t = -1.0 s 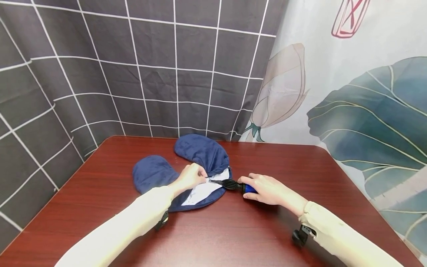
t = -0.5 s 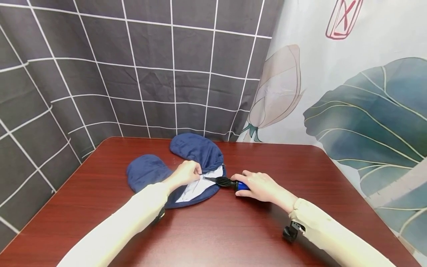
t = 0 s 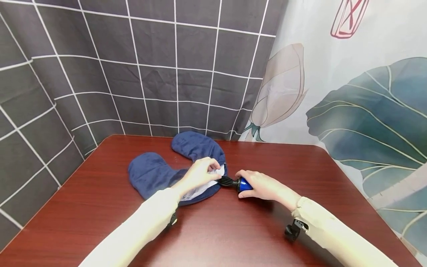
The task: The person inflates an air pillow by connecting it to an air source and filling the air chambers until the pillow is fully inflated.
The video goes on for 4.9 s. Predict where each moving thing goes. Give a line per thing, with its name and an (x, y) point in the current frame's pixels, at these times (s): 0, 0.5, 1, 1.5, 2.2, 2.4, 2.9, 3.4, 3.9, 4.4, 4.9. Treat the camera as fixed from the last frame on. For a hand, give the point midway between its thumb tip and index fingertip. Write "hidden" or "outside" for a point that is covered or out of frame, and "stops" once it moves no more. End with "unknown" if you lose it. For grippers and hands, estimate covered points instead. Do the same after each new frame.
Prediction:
blue hand air pump with black nozzle: (244, 185) (246, 185) (246, 186) (249, 187) (264, 190) (272, 190) (284, 190) (265, 185) (246, 182) (243, 183) (259, 183)
left hand: (222, 174) (234, 179) (236, 183) (236, 183) (236, 184) (236, 185) (237, 184) (239, 183) (235, 183) (229, 183) (229, 182)
right hand: (240, 188) (244, 188) (244, 190) (250, 190) (264, 192) (272, 193) (285, 192) (265, 187) (245, 185) (246, 184) (262, 185)

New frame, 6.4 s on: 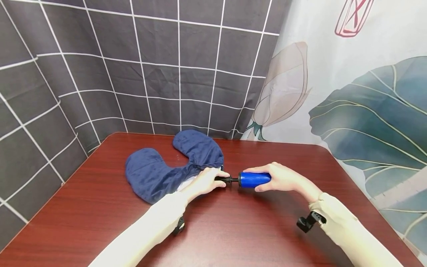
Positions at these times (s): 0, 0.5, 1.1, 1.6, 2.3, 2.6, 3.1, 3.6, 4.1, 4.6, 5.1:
blue hand air pump with black nozzle: (250, 180) (244, 180) (257, 181) (278, 181) (260, 179) (249, 179) (244, 181) (254, 183) (268, 183) (279, 184) (262, 182)
right hand: (252, 181) (246, 182) (261, 182) (282, 182) (263, 180) (251, 180) (247, 182) (257, 184) (273, 184) (283, 185) (265, 183)

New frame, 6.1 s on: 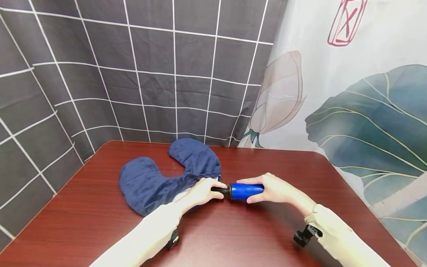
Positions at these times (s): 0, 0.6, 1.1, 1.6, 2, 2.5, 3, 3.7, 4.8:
blue hand air pump with black nozzle: (242, 191) (261, 191) (277, 190) (273, 191) (255, 190) (241, 191) (248, 191) (274, 190) (249, 190)
right hand: (245, 192) (266, 191) (281, 191) (277, 192) (258, 191) (243, 192) (257, 194) (285, 193) (256, 192)

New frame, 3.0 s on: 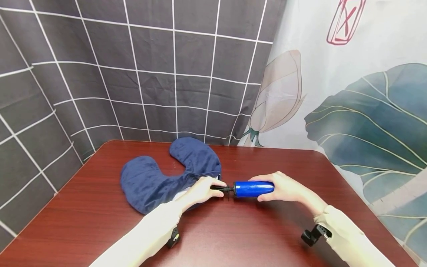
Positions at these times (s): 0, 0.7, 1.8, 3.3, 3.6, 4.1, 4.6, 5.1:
blue hand air pump with black nozzle: (248, 189) (273, 188) (249, 188) (276, 188) (273, 187) (252, 189) (242, 190) (254, 189)
right hand: (256, 192) (284, 191) (256, 190) (285, 190) (282, 189) (259, 191) (249, 191) (263, 191)

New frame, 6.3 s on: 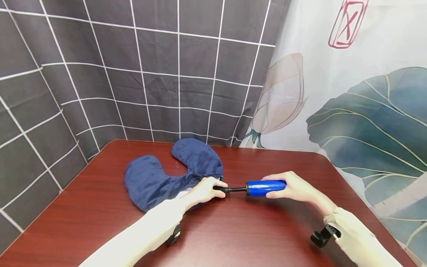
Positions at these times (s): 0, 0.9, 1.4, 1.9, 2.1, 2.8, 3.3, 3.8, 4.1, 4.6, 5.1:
blue hand air pump with black nozzle: (260, 188) (251, 191) (270, 190) (278, 191) (272, 191) (247, 192) (246, 193) (264, 191) (276, 191) (277, 192) (261, 193)
right hand: (267, 190) (259, 192) (280, 193) (292, 194) (284, 194) (257, 194) (258, 196) (277, 194) (289, 194) (290, 195) (271, 196)

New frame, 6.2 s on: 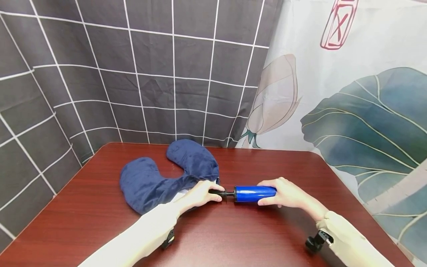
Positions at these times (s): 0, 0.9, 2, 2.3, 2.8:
blue hand air pump with black nozzle: (248, 194) (274, 193) (242, 195) (245, 194) (260, 194)
right hand: (261, 198) (287, 197) (248, 197) (252, 198) (268, 197)

